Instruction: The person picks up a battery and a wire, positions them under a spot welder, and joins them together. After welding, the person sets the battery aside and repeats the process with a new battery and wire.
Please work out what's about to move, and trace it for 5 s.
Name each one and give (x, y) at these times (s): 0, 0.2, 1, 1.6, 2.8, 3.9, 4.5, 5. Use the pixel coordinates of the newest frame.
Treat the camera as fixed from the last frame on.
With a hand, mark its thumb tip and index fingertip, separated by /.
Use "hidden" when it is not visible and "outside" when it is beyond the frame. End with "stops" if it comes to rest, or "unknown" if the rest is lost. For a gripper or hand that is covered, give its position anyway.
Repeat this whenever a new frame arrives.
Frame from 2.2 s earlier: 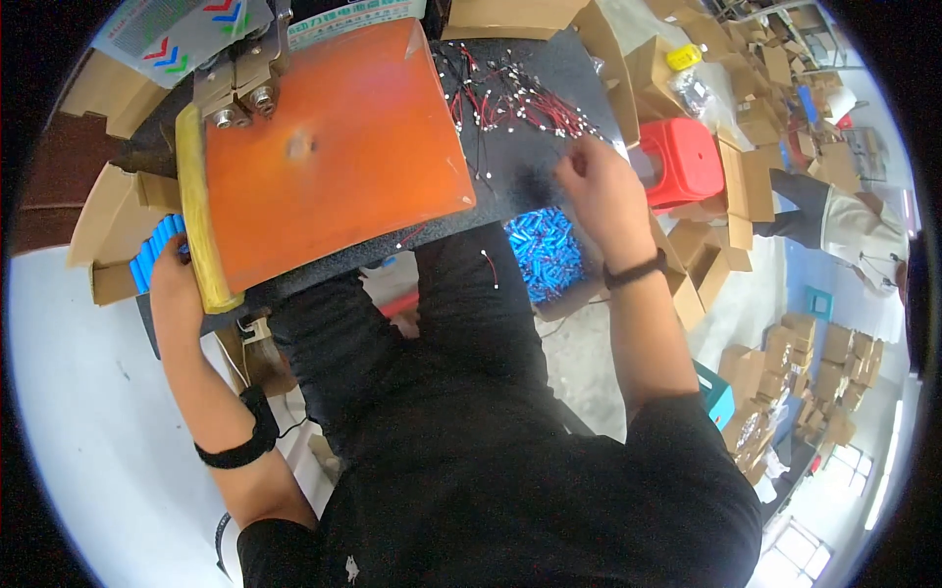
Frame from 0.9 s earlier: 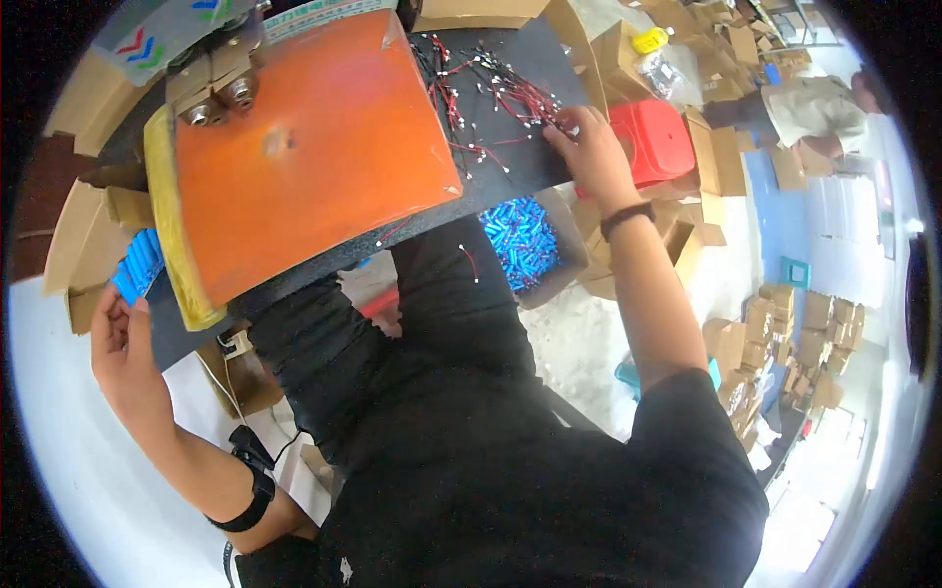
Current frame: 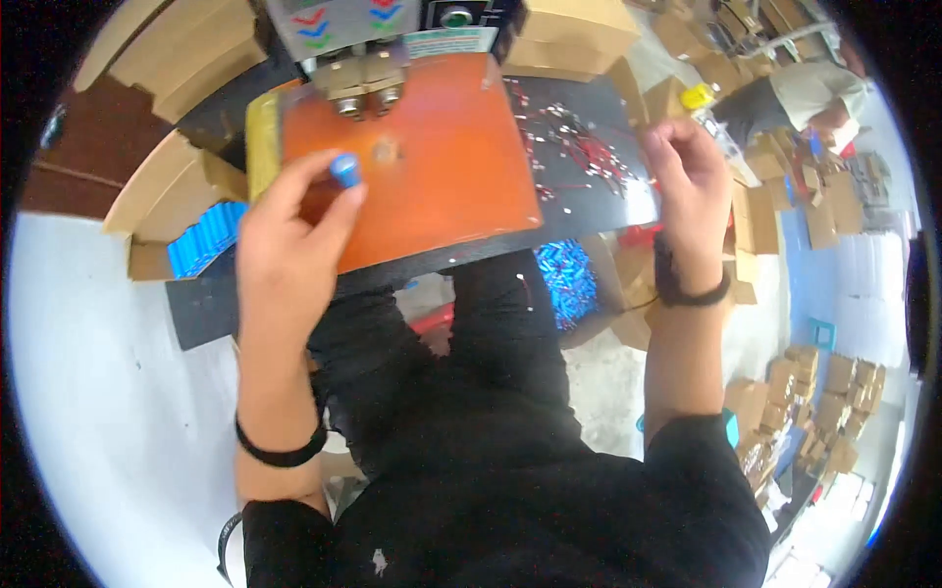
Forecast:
blue cylindrical battery: (346, 171) (380, 147) (380, 145) (380, 140) (390, 134) (393, 126) hidden hidden
red and black wire lead: hidden (555, 175) (465, 210) (459, 203) (427, 116) (429, 111) hidden hidden
left hand: (354, 191)/(340, 161) (384, 166)/(370, 137) (380, 164)/(365, 139) (383, 158)/(363, 139) (391, 155)/(382, 146) (396, 149)/(380, 134) (216, 238)/(214, 216) (205, 228)/(200, 202)
right hand: (651, 137)/(651, 134) (576, 169)/(581, 162) (497, 234)/(514, 220) (493, 226)/(510, 210) (466, 116)/(462, 115) (464, 111)/(456, 119) (627, 270)/(624, 270) (626, 199)/(632, 186)

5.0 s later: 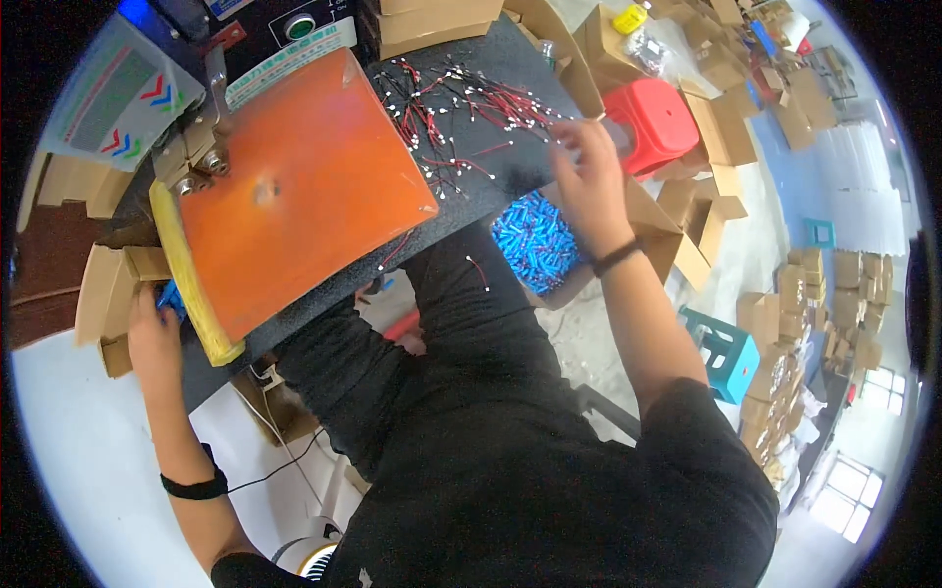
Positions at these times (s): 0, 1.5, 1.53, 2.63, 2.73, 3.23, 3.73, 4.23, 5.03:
blue cylindrical battery: hidden (258, 179) (258, 178) (251, 211) (261, 212) (282, 199) (260, 186) (260, 180) (550, 234)
red and black wire lead: hidden (340, 163) (341, 164) (313, 208) (318, 199) (331, 174) (290, 173) (294, 172) (569, 210)
left hand: (165, 305)/(153, 284) (269, 195)/(253, 180) (269, 195)/(252, 181) (259, 219)/(245, 223) (265, 228)/(248, 226) (288, 218)/(276, 191) (267, 200)/(254, 186) (265, 194)/(255, 186) (187, 318)/(170, 294)
right hand: (556, 148)/(560, 131) (399, 162)/(402, 150) (400, 163)/(403, 153) (376, 209)/(377, 202) (375, 206)/(379, 196) (371, 167)/(369, 155) (316, 160)/(321, 155) (314, 163)/(320, 158) (590, 194)/(589, 197)

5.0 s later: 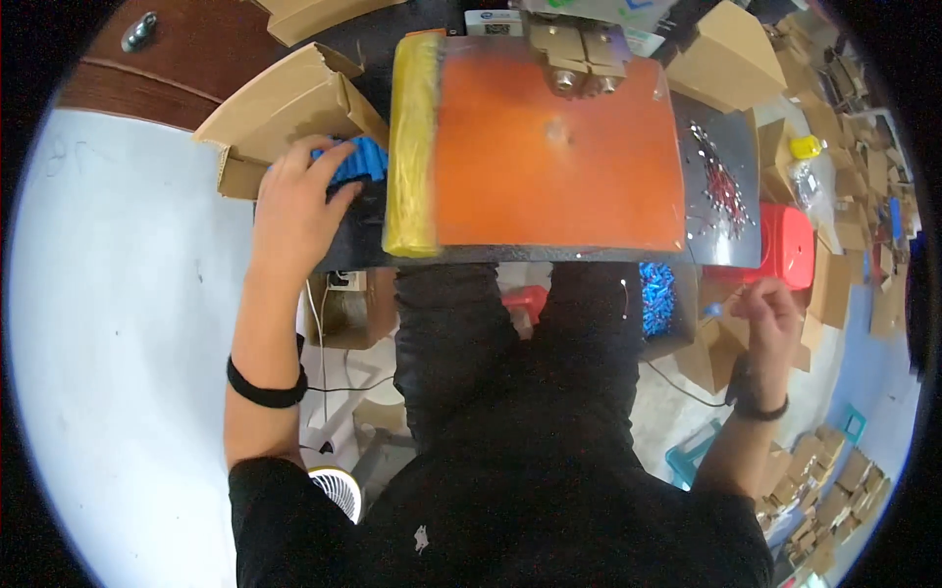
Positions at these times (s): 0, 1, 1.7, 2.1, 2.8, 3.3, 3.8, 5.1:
blue cylindrical battery: hidden (297, 156) (551, 129) (552, 119) (550, 117) (553, 141) (555, 120) (554, 121)
red and black wire lead: hidden hidden (736, 202) (653, 169) (630, 163) (641, 149) (621, 136) (600, 132)
left hand: (355, 184)/(353, 151) (282, 182)/(284, 140) (551, 151)/(542, 120) (554, 140)/(535, 114) (554, 136)/(534, 111) (551, 148)/(538, 126) (561, 146)/(550, 119) (561, 139)/(541, 112)
right hand: (755, 299)/(752, 300) (731, 245)/(735, 242) (757, 231)/(761, 229) (711, 231)/(722, 225) (694, 216)/(703, 210) (692, 208)/(703, 202) (680, 169)/(680, 163) (645, 144)/(644, 153)

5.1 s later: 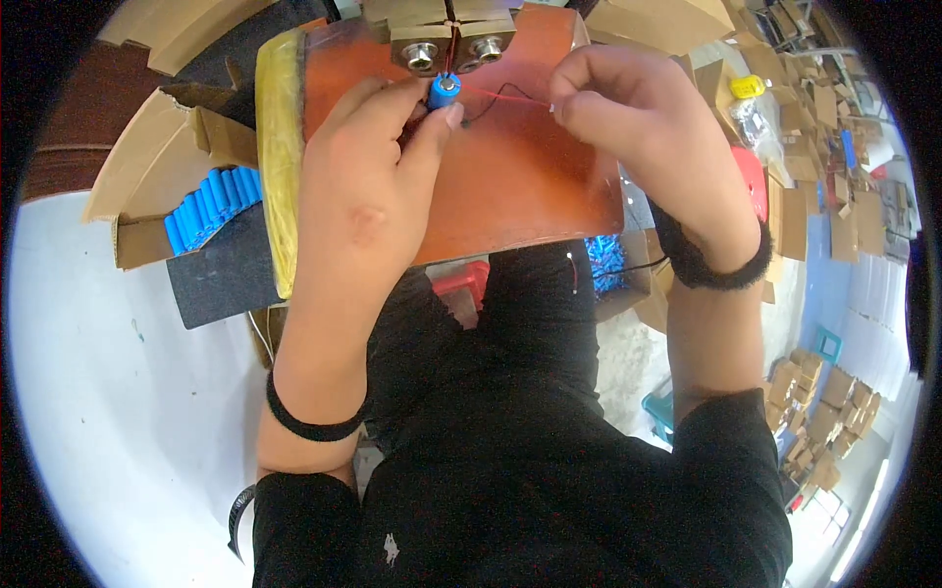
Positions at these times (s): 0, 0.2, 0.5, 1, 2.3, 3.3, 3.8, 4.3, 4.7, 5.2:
blue cylindrical battery: (443, 93) (446, 73) (427, 116) (422, 123) (827, 315) hidden hidden hidden hidden hidden
red and black wire lead: (506, 96) (515, 75) hidden hidden hidden hidden hidden hidden hidden hidden
blue cylindrical battery: hidden hidden hidden hidden hidden hidden hidden (176, 182) (363, 181) (408, 142)
left hand: (454, 115)/(426, 83) (462, 95)/(429, 68) (443, 132)/(421, 112) (443, 142)/(422, 114) (453, 111)/(434, 80) (458, 172)/(456, 147) (222, 236)/(205, 202) (186, 217)/(176, 191) (346, 199)/(363, 149) (407, 165)/(400, 116)
right hand: (570, 105)/(571, 114) (579, 90)/(580, 98) (538, 137)/(539, 128) (513, 127)/(520, 96) (843, 330)/(845, 321) (852, 400)/(871, 354) (695, 250)/(688, 224) (707, 248)/(704, 231) (671, 164)/(677, 155) (683, 150)/(690, 150)

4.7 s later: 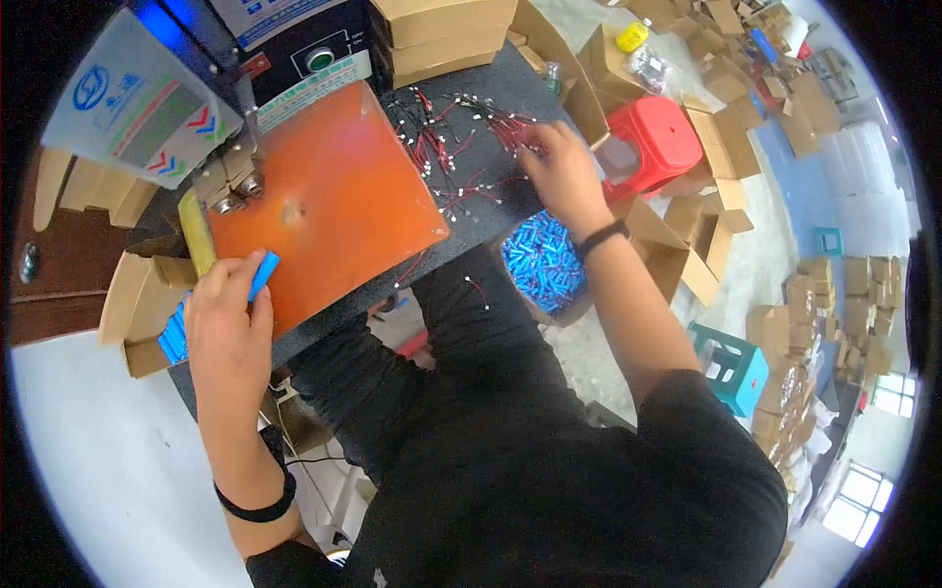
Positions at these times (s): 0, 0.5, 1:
blue cylindrical battery: (262, 275) (278, 240) (286, 238)
left hand: (257, 289)/(255, 255) (284, 255)/(267, 226) (286, 254)/(271, 223)
right hand: (526, 151)/(529, 140) (533, 132)/(543, 128) (533, 146)/(540, 138)

